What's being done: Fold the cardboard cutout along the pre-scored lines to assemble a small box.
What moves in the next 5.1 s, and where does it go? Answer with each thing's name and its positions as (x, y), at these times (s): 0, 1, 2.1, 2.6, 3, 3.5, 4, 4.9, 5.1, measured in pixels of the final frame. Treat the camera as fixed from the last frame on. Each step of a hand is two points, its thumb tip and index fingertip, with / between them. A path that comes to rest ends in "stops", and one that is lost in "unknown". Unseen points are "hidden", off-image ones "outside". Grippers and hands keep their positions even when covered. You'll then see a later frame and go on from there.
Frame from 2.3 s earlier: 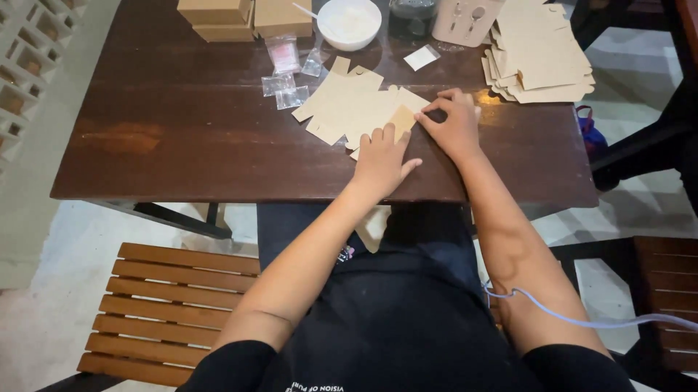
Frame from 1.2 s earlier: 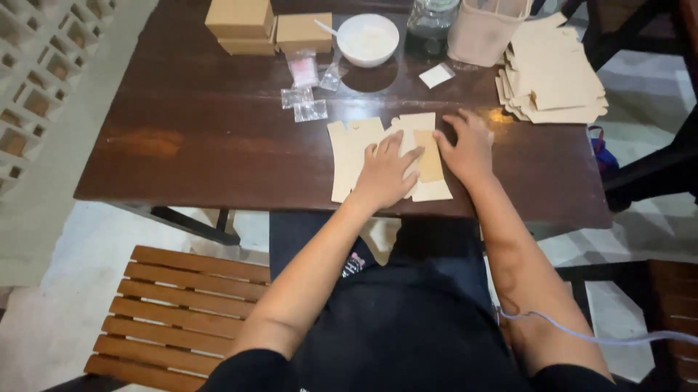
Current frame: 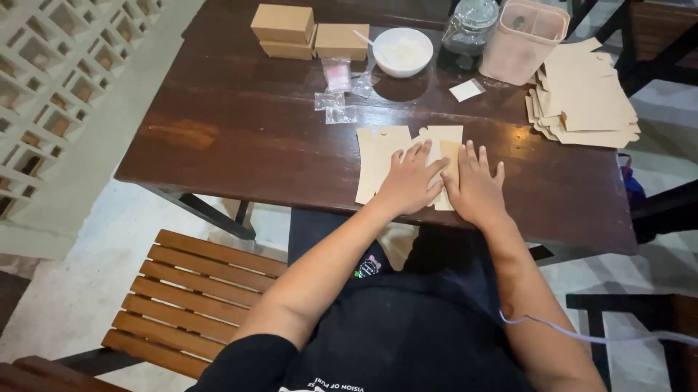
right hand: (444, 173)/(461, 150) (438, 178)/(456, 148) (440, 179)/(455, 147) (440, 217)/(460, 181) (446, 193)/(463, 163) (442, 190)/(462, 159) (449, 201)/(465, 173) (453, 213)/(466, 181) (454, 203)/(465, 176)

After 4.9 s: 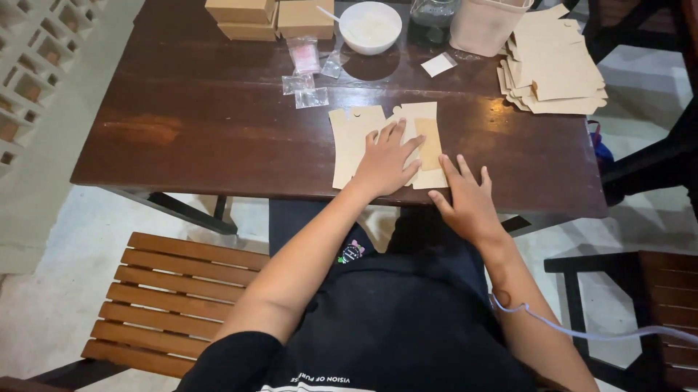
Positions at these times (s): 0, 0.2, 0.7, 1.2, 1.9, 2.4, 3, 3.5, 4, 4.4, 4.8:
right hand: (431, 191)/(442, 157) (431, 181)/(440, 152) (424, 158)/(434, 129) (427, 179)/(440, 152) (425, 153)/(435, 128) (430, 179)/(441, 158) (427, 145)/(435, 129) (429, 179)/(441, 156) (431, 169)/(440, 151) (426, 143)/(435, 126) (425, 176)/(439, 150)

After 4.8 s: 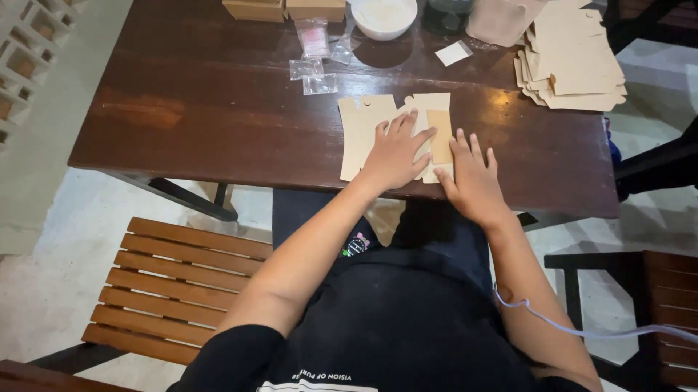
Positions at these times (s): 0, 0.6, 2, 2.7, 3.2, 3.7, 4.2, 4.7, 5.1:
right hand: (436, 170)/(451, 144) (442, 149)/(449, 133) (441, 143)/(448, 123) (444, 189)/(455, 162) (438, 152)/(449, 133) (432, 164)/(445, 133) (431, 177)/(453, 143) (429, 148)/(449, 119) (429, 170)/(450, 137)

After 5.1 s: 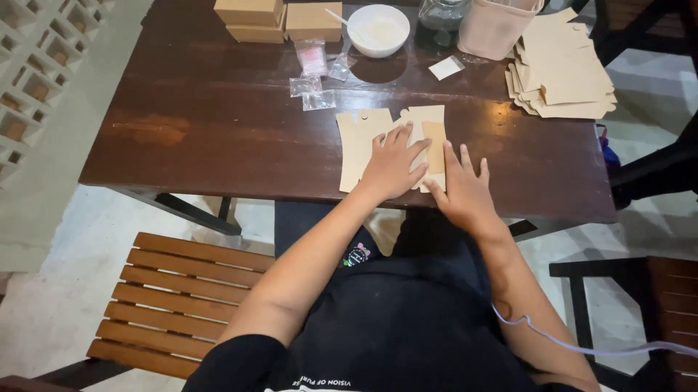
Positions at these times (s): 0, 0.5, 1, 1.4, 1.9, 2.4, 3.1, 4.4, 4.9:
right hand: (425, 179)/(445, 147) (431, 176)/(445, 141) (428, 155)/(442, 124) (430, 192)/(448, 157) (425, 166)/(443, 137) (424, 171)/(445, 140) (424, 172)/(445, 141) stops

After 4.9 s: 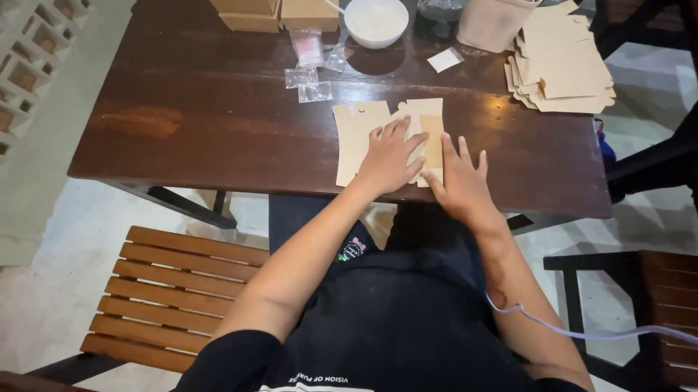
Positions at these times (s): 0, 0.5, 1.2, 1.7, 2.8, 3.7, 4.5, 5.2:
right hand: (424, 170)/(443, 139) (423, 190)/(447, 157) (423, 152)/(440, 120) (425, 190)/(446, 154) (427, 176)/(444, 146) (425, 147)/(440, 123) (435, 166)/(445, 145) (432, 172)/(445, 149)

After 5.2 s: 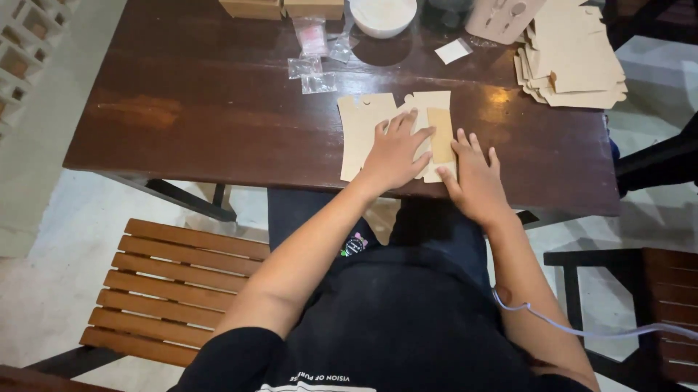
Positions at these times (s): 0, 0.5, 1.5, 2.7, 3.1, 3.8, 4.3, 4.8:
left hand: (430, 154)/(433, 132) (431, 152)/(434, 131) (430, 153)/(433, 131) (431, 153)/(434, 131) (431, 154)/(435, 131) (431, 153)/(433, 132) (372, 180)/(358, 183) (269, 305)/(261, 275)
right hand: (439, 168)/(452, 144) (444, 152)/(451, 135) (457, 155)/(451, 141) (462, 156)/(450, 142) (454, 129)/(445, 115) (453, 164)/(449, 144) (445, 133)/(444, 114) (446, 130)/(447, 118)

